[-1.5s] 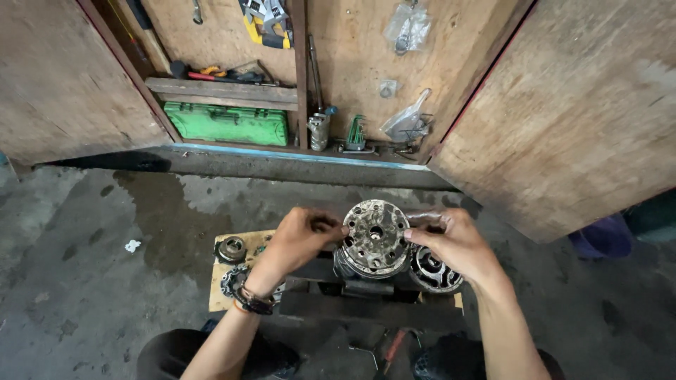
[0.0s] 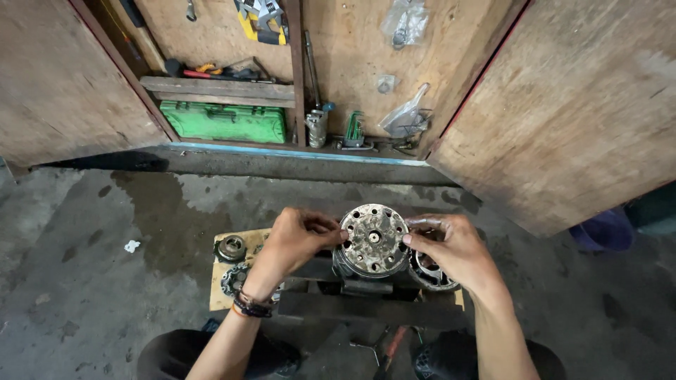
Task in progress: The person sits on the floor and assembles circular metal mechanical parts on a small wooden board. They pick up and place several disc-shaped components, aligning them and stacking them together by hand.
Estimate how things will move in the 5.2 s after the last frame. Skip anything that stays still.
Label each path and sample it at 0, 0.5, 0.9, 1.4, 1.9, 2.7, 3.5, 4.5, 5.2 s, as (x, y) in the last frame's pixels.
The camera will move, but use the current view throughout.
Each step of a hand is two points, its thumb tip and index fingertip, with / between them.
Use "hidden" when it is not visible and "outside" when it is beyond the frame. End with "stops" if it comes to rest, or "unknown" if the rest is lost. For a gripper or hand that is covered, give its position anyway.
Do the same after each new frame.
round perforated metal plate: (374, 237) (374, 236) (379, 231) (384, 231) (382, 224) (383, 228) (376, 236) stops
left hand: (343, 236)/(339, 232) (347, 235)/(338, 232) (346, 234)/(339, 237) (355, 253)/(352, 245) (369, 263)/(370, 249) (345, 220)/(351, 215) (349, 236)/(339, 231) (345, 233)/(338, 230) (343, 234)/(336, 230)
right hand: (406, 241)/(403, 225) (408, 239)/(406, 225) (410, 228)/(409, 209) (417, 223)/(415, 209) (396, 258)/(395, 234) (411, 241)/(408, 224) (403, 230)/(401, 213) (409, 232)/(402, 216) (406, 236)/(404, 219)

